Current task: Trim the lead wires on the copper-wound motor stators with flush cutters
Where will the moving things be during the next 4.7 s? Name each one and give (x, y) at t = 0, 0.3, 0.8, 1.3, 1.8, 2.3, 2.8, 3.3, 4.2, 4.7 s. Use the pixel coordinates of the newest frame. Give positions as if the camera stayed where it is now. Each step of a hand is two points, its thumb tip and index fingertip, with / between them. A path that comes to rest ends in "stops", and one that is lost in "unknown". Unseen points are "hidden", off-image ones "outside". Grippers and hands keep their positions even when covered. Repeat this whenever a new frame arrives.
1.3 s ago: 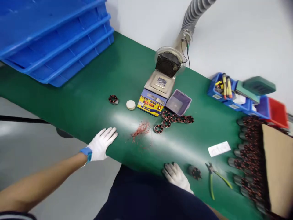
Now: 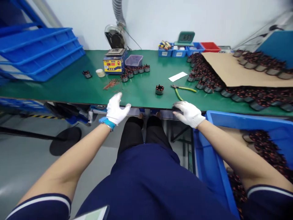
left hand: (129, 105)/(120, 93) (153, 100)/(141, 85) (163, 93)/(157, 78) (165, 92)/(158, 79) (163, 94)/(160, 80) (163, 94)/(164, 88) (163, 94)/(163, 91) (163, 94)/(163, 92) (161, 94)/(162, 92) (160, 94)/(163, 92)
right hand: (174, 113)/(173, 106) (175, 105)/(176, 100) (175, 101)/(175, 97) (167, 88)/(169, 83) (167, 88)/(166, 84) (166, 92)/(165, 96) (170, 87)/(171, 91) (166, 95)/(164, 94) stops

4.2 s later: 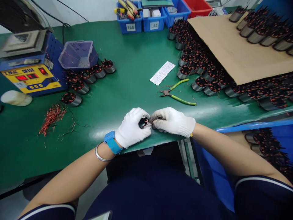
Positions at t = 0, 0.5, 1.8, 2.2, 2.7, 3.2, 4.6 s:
copper-wound motor stator: (144, 123) (143, 123) (144, 123) (140, 124) (143, 120) (144, 125) (137, 119)
left hand: (147, 125)/(148, 120) (146, 126)/(149, 119) (147, 125)/(149, 120) (147, 130)/(145, 101) (143, 119)/(143, 110) (122, 117)/(135, 114) (145, 124)/(139, 121)
right hand: (156, 124)/(150, 124) (157, 124)/(151, 126) (145, 125)/(152, 126) (148, 125)/(151, 128) (150, 122)/(152, 122) (151, 119)/(154, 121) (149, 121)/(147, 100)

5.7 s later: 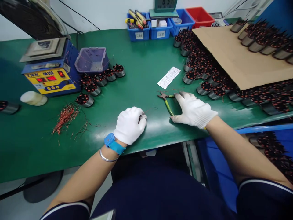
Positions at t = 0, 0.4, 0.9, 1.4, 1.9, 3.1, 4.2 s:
copper-wound motor stator: (140, 118) (141, 117) (140, 117) (141, 116) (140, 117) (141, 117) (166, 110)
green-handled flush cutters: (168, 101) (173, 100) (176, 93) (165, 126) (162, 125) (163, 126) (166, 114)
left hand: (143, 116)/(141, 117) (144, 115)/(142, 116) (144, 116)/(143, 116) (144, 115)/(143, 116) (144, 116)/(144, 116) (144, 116)/(144, 116) (116, 94)/(119, 96)
right hand: (170, 118)/(174, 95) (174, 108)/(179, 102) (175, 108)/(171, 87) (165, 135)/(152, 121) (160, 135)/(154, 125) (160, 133)/(159, 127) (164, 119)/(166, 113)

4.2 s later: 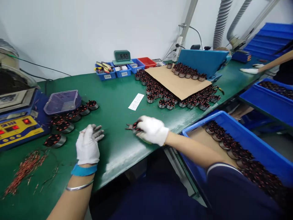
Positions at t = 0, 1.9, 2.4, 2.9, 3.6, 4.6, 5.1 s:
copper-wound motor stator: (137, 127) (216, 129) hidden hidden hidden hidden hidden
copper-wound motor stator: (55, 141) (55, 141) (55, 141) (76, 140) (118, 156) (114, 157) (114, 158)
right hand: (137, 134)/(139, 129) (210, 136)/(222, 126) unknown

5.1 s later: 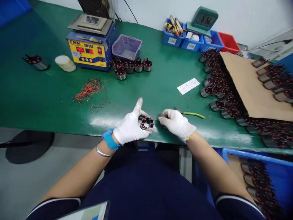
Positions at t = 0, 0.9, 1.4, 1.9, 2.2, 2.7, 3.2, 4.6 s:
left hand: (152, 130)/(141, 98) (152, 131)/(149, 108) (134, 117)/(131, 107) (152, 132)/(154, 119) (151, 129)/(153, 120) (150, 126)/(153, 122) (150, 128)/(155, 125) (153, 127)/(149, 107)
right hand: (160, 118)/(162, 121) (156, 126)/(151, 125) (155, 126)/(151, 125) (161, 135)/(162, 136) (161, 117)/(161, 120) (159, 130)/(154, 119) (161, 127)/(158, 130) (156, 128)/(158, 130)

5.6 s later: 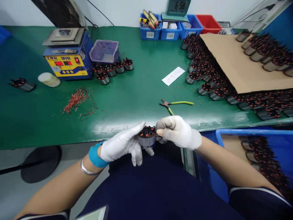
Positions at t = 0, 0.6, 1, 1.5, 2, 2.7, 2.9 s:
copper-wound motor stator: (147, 136) (148, 136) (149, 138) (140, 120) (133, 119) stops
left hand: (141, 125)/(150, 138) (142, 123)/(148, 132) (138, 115)/(148, 126) (149, 126)/(145, 112) (143, 124)/(136, 109) (137, 116)/(139, 116) (138, 115)/(139, 115)
right hand: (157, 134)/(160, 137) (158, 134)/(160, 139) (156, 129)/(158, 133) (166, 109)/(166, 112) (169, 110)/(167, 107) (179, 124)/(182, 105) (177, 120)/(182, 110)

